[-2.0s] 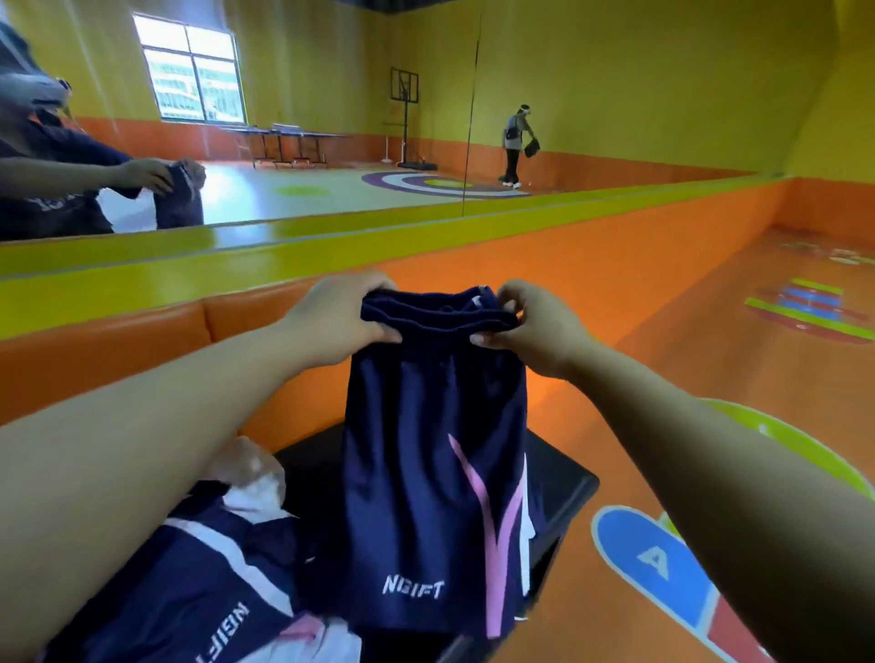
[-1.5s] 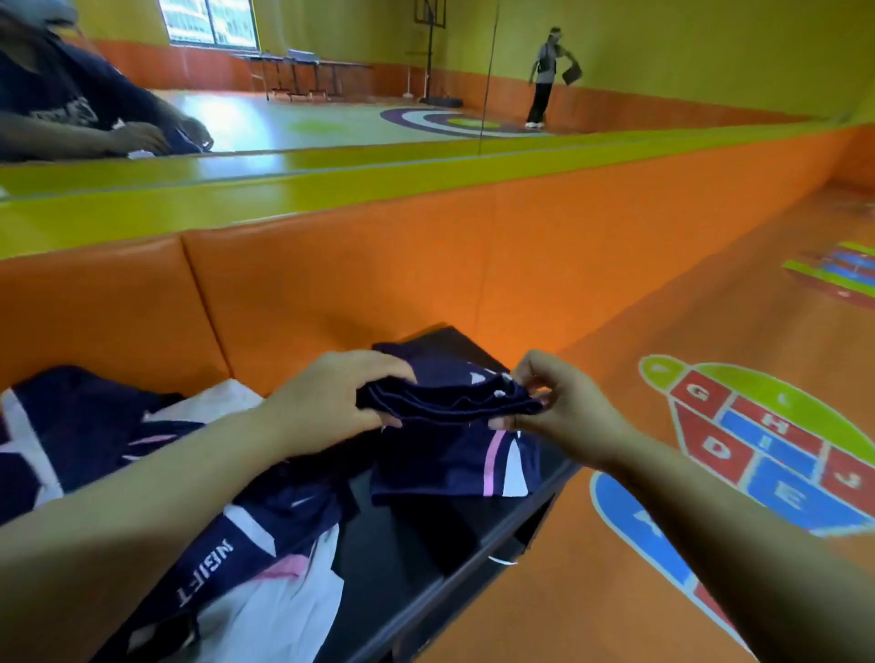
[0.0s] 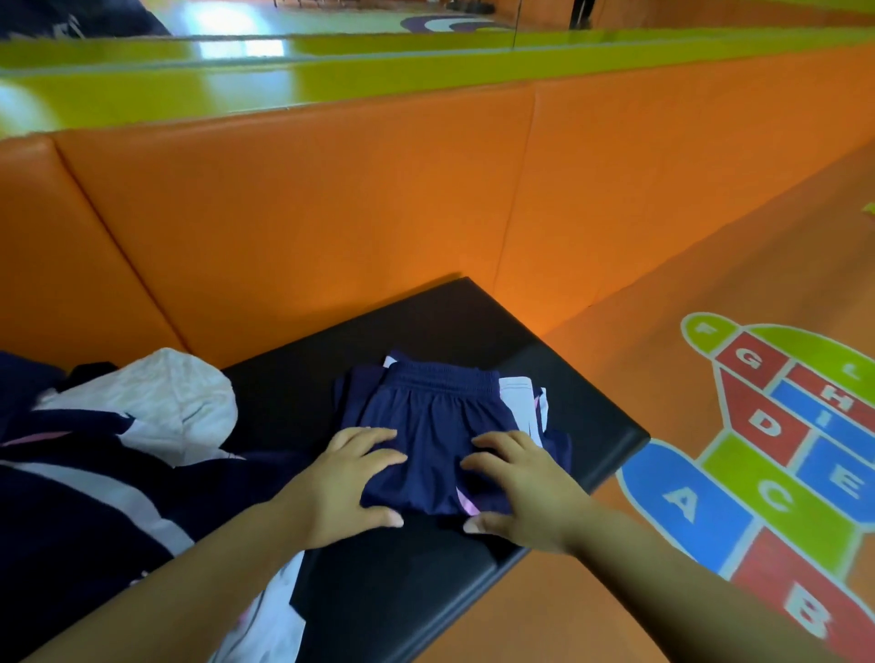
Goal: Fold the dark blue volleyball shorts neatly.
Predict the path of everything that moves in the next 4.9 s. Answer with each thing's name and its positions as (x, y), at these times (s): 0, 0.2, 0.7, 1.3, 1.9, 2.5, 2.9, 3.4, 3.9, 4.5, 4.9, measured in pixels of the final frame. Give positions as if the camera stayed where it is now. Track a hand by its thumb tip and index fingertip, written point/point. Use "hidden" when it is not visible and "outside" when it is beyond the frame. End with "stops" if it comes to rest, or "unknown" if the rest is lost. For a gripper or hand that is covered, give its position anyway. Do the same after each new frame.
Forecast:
dark blue volleyball shorts: (431, 440) (431, 440) (434, 402) (439, 392) (390, 344) stops
folded dark blue jersey: (526, 410) (526, 410) (526, 410) (526, 410) (526, 410) (450, 463) (435, 464) stops
left hand: (405, 514)/(410, 446) (375, 506)/(400, 447) (369, 419)/(374, 419) (361, 335)/(358, 335) (383, 445)/(376, 417) (409, 514)/(391, 481) (394, 521)/(385, 501) outside outside outside outside
right hand: (464, 522)/(460, 456) (489, 507)/(474, 455) (526, 404)/(506, 404) (498, 270)/(505, 283) (468, 393)/(476, 370) (518, 464)/(521, 415) (503, 428)/(502, 393) (206, 526)/(219, 504) (9, 641)/(22, 553) (31, 508)/(30, 522) outside

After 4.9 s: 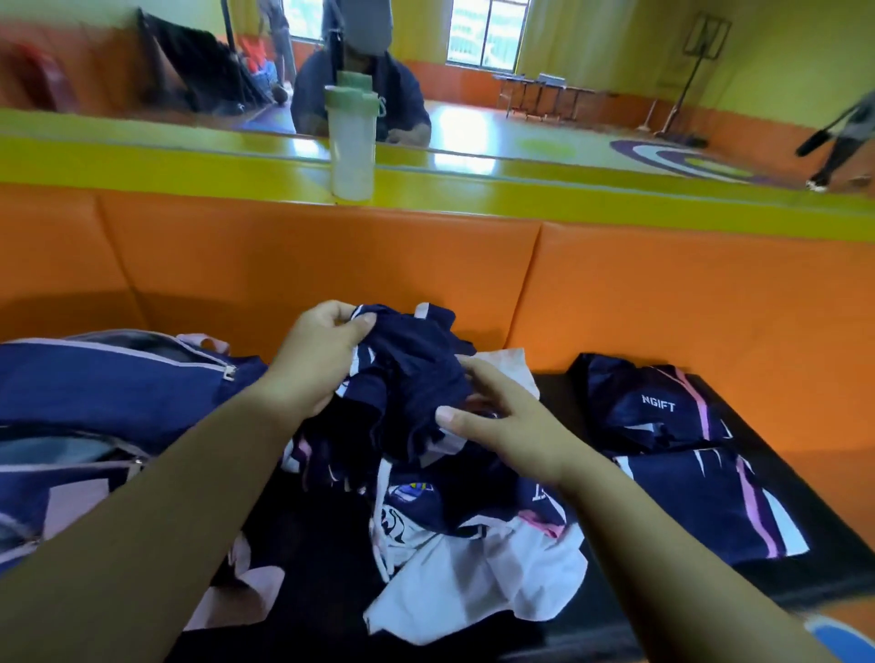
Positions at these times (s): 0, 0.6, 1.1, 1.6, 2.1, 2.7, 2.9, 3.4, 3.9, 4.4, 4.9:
dark blue shorts with white drawstring: (396, 390) (483, 319) (527, 294) (531, 311) (533, 329) (566, 358) (576, 368) (597, 364) (633, 391) (696, 457) (751, 368)
left hand: (373, 307)/(377, 325) (466, 320)/(482, 262) (453, 170)/(447, 137) (483, 70)/(470, 89) (456, 117)/(469, 114) (568, 155)/(628, 120) (632, 165)/(718, 107) (695, 162)/(693, 188) (696, 263)/(711, 203) (736, 338)/(779, 309) (853, 252)/outside
right hand: (432, 411)/(428, 369) (568, 217)/(570, 175) (715, 174)/(719, 154) (785, 151)/(811, 164) (811, 173)/(819, 168) (722, 194)/(730, 135) (695, 192)/(707, 124) (717, 194)/(744, 136) (780, 197)/(833, 193) outside outside

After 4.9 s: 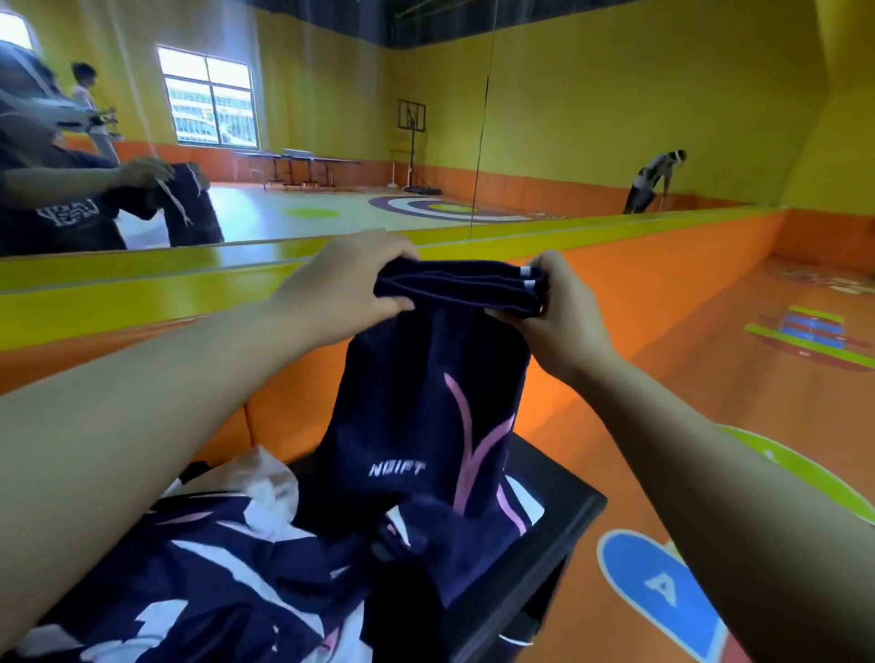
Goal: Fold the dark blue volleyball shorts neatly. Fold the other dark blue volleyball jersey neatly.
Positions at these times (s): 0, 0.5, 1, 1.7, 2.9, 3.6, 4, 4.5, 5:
dark blue shorts with white drawstring: (427, 396) (450, 538) (442, 554) (438, 545) (449, 501) (443, 497) (409, 421) (397, 433) (397, 433)
left hand: (411, 301)/(418, 259) (408, 597)/(430, 542) (420, 537)/(428, 494) (417, 622)/(425, 564) (425, 457)/(412, 442) (385, 461)/(383, 452) (338, 381)/(310, 378) (334, 539)/(331, 523) (117, 641)/(112, 640)
right hand: (490, 306)/(522, 288) (487, 590)/(508, 547) (482, 534)/(484, 512) (477, 608)/(466, 562) (511, 437)/(507, 438) (494, 418)/(490, 425) (453, 345)/(473, 345) (401, 476)/(402, 469) (255, 562)/(262, 551)

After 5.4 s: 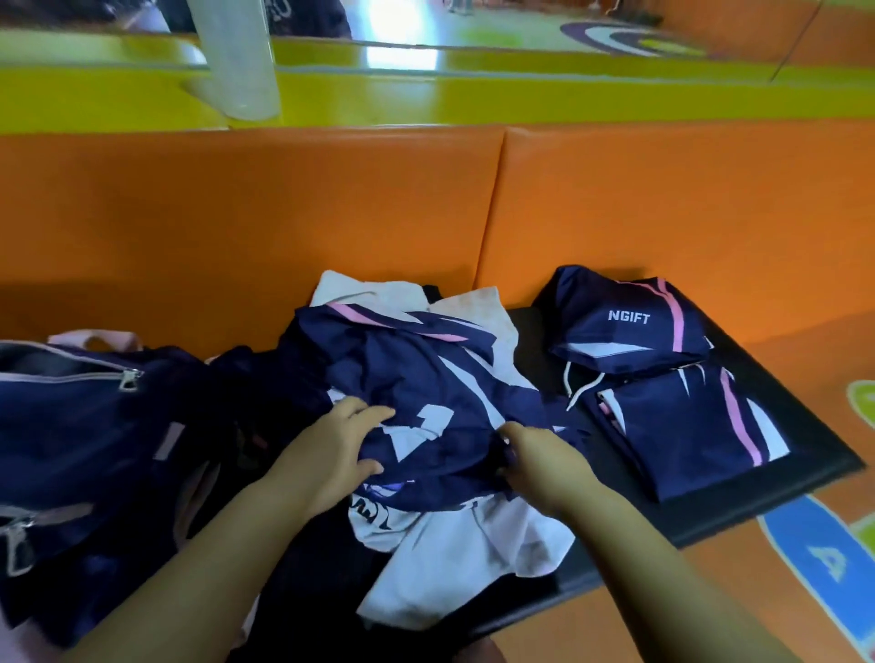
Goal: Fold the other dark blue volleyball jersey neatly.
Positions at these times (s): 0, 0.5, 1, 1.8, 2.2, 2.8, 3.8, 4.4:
dark blue jersey with pink collar: (410, 403) (433, 423) (505, 416) (556, 322) (600, 267) (633, 228) (760, 216) (676, 6)
left hand: (381, 464)/(391, 405) (383, 482)/(384, 474) (526, 428)/(519, 356) (634, 80)/(635, 104) outside outside outside unknown
right hand: (506, 467)/(501, 452) (557, 430)/(556, 437) (585, 327)/(598, 367) (625, 313)/(659, 287) outside outside outside outside

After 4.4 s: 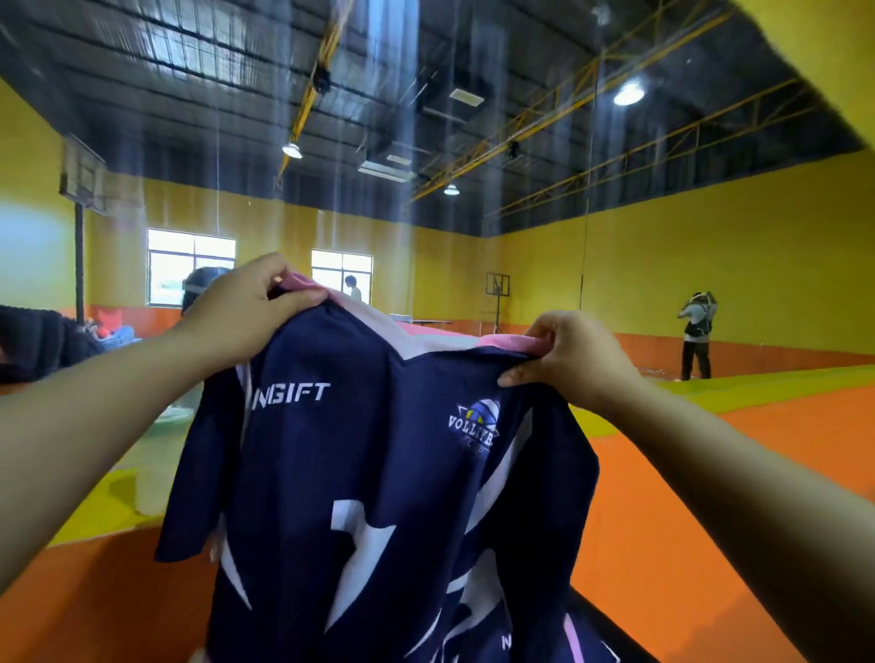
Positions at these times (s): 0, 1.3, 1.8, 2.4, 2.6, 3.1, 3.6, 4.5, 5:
dark blue jersey with pink collar: (390, 485) (398, 541) (377, 535) (376, 445) (386, 403) (429, 468) (451, 595) (458, 597) (425, 612)
left hand: (327, 287)/(311, 295) (307, 355)/(300, 349) (294, 327)/(288, 324) (277, 171)/(266, 218) (267, 107)/(279, 131) (268, 217)/(316, 231) (309, 302)/(363, 305) (413, 339)/(434, 379) (401, 384)/(436, 383)
right hand: (497, 387)/(523, 354) (494, 330)/(506, 341) (517, 350)/(531, 344) (547, 239)/(558, 267) (594, 156)/(604, 161) (597, 243)/(595, 261) (593, 321)/(578, 317) (440, 373)/(445, 387) (440, 484)/(450, 497)

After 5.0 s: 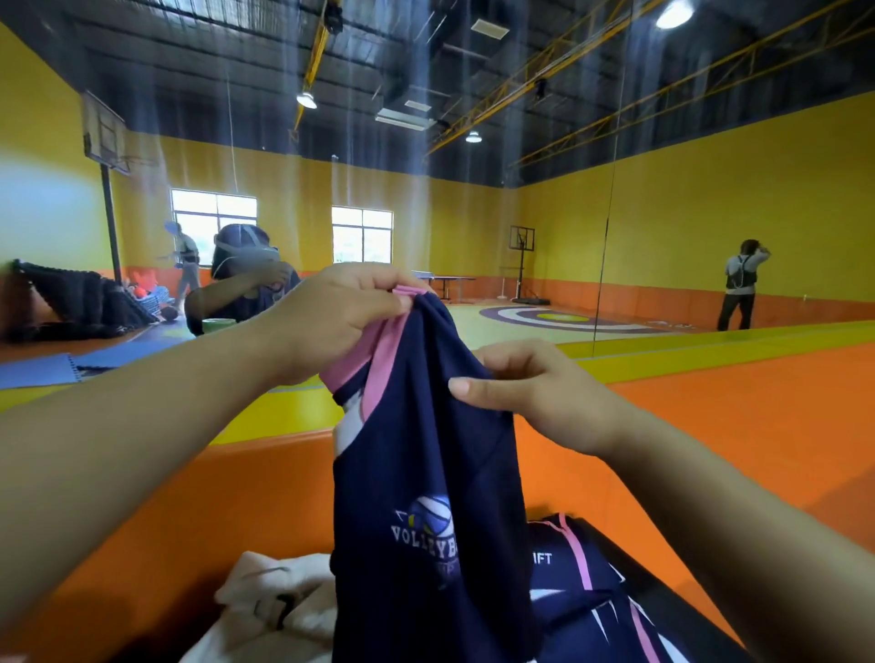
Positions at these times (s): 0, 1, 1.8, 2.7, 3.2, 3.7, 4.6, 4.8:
dark blue jersey with pink collar: (431, 499) (468, 497) (736, 481) outside (692, 390) outside outside outside
left hand: (408, 303)/(441, 301) (445, 364)/(441, 309) (617, 298)/(591, 271) (734, 435)/(729, 415) (578, 303)/(600, 288) (430, 659)/(441, 643) outside outside
right hand: (443, 390)/(455, 407) (539, 436)/(543, 438) outside outside (802, 330)/(792, 323) outside outside outside

